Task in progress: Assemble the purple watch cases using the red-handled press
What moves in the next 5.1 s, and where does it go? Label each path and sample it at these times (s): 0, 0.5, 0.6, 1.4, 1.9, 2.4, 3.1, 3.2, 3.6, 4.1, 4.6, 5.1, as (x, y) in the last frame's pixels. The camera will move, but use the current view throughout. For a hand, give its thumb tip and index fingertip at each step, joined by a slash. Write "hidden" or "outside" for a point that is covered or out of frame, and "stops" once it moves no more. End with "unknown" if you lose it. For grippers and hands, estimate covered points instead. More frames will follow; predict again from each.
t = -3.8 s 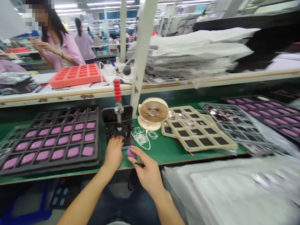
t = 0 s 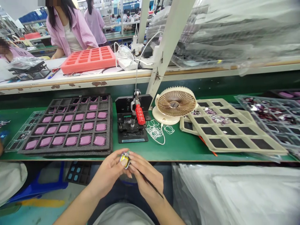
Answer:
black tweezers: (149, 183) (168, 139) (176, 142) hidden hidden hidden (259, 109) (257, 115) (153, 166) (153, 167) (153, 168) (153, 179)
purple watch case: (125, 161) (131, 161) (133, 164) (129, 175) (136, 181) (134, 179) (134, 176) (136, 175) (141, 185) (149, 182) (144, 170) (135, 157)
left hand: (126, 158)/(129, 151) (129, 158)/(133, 153) (129, 158)/(134, 155) (128, 169)/(131, 164) (133, 173)/(136, 168) (131, 172)/(134, 164) (131, 169)/(136, 163) (133, 167)/(138, 160) (134, 174)/(140, 169) (137, 172)/(141, 167) (138, 168)/(143, 163) (130, 157)/(131, 150)
right hand: (133, 168)/(130, 163) (163, 133)/(162, 133) (165, 133)/(164, 133) (214, 115)/(222, 114) (213, 119)/(220, 118) (223, 118)/(231, 117) (236, 109)/(241, 111) (234, 111)/(229, 115) (143, 169)/(142, 168) (151, 170)/(143, 163) (145, 163)/(139, 159) (141, 170)/(138, 165)

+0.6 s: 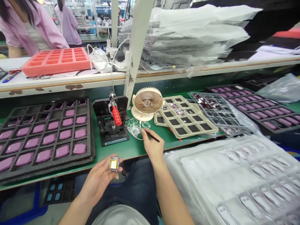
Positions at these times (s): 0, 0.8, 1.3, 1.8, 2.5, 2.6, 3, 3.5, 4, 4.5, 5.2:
black tweezers: (151, 136) hidden hidden hidden (200, 102) (199, 106) (134, 162) (134, 163) (134, 163) (134, 174) (127, 176)
purple watch case: (114, 164) (111, 176) (118, 181) (116, 179) (116, 177) (118, 174) (122, 184) (130, 178) (124, 168) (115, 157) (116, 159)
small watch button part: hidden hidden hidden hidden hidden hidden (126, 167) (124, 167) (123, 167) (121, 167) (117, 166)
left hand: (111, 159)/(116, 155) (111, 171)/(114, 164) (117, 173)/(120, 167) (115, 172)/(118, 164) (115, 170)/(119, 162) (116, 167)/(120, 159) (117, 174)/(123, 168) (120, 171)/(123, 165) (120, 167)/(125, 161) (112, 158)/(113, 151) (114, 163)/(112, 155)
right hand: (142, 129)/(141, 129) (176, 108)/(180, 107) (175, 112)/(179, 111) (182, 110)/(186, 109) (187, 103)/(191, 104) (186, 104)/(183, 108) (125, 167)/(125, 166) (132, 165)/(125, 161) (127, 161)/(122, 158) (123, 169)/(120, 164) (119, 168)/(117, 165)

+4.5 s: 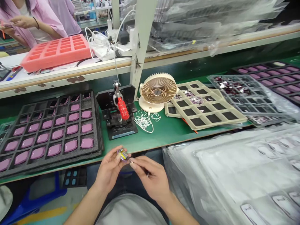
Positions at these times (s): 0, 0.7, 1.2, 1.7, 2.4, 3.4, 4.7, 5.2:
black tweezers: (144, 170) (137, 172) (147, 185) outside (199, 192) (150, 187) (138, 182) (142, 152)
purple watch case: (123, 154) (124, 156) (132, 168) (147, 182) (155, 189) (123, 169) (125, 165) (130, 158)
purple watch back cover: hidden hidden hidden (296, 209) (176, 176) (129, 170) (126, 164) (130, 158)
left hand: (120, 154)/(121, 146) (123, 159)/(120, 150) (128, 166)/(127, 155) (147, 178)/(145, 166) (156, 190)/(159, 178) (126, 180)/(126, 160) (122, 163)/(121, 157) (125, 161)/(131, 153)
right hand: (133, 165)/(129, 160) (128, 164)/(126, 161) (134, 181)/(135, 167) outside (185, 179)/(184, 179) (132, 180)/(130, 173) (127, 170)/(129, 175) (130, 149)/(137, 162)

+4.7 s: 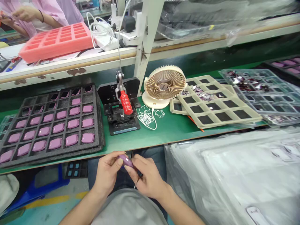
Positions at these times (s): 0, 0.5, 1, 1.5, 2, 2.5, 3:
red press handle: (126, 103) (126, 103) (123, 95) (113, 55) stops
black tweezers: (139, 179) (144, 149) (143, 133) hidden hidden hidden hidden
purple watch case: hidden hidden hidden (122, 119) (134, 121) (64, 107) hidden
purple watch case: (126, 161) (131, 154) (127, 131) (122, 136) (122, 124) hidden hidden
purple watch back cover: (127, 161) (131, 154) (127, 131) (122, 136) (122, 124) hidden hidden
left hand: (123, 160)/(123, 153) (126, 157)/(133, 150) (127, 133)/(129, 128) (120, 139)/(123, 134) (120, 127)/(123, 121) (126, 126)/(127, 121) (127, 126)/(124, 119)
right hand: (128, 166)/(130, 171) (132, 146)/(138, 158) (126, 108)/(112, 98) (128, 124)/(123, 120) (134, 124)/(133, 116) (69, 107)/(72, 103) (70, 103)/(75, 101)

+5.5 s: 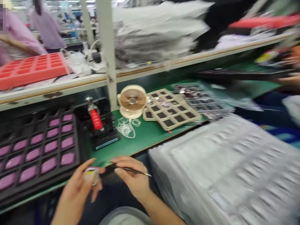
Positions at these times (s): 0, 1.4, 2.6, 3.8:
black tweezers: (131, 170) (133, 168) hidden (174, 97)
purple watch case: hidden (103, 167) (104, 185) (103, 173)
right hand: (112, 173)/(113, 167) (123, 164)/(124, 160) (161, 107)/(164, 105) (161, 97)/(161, 101)

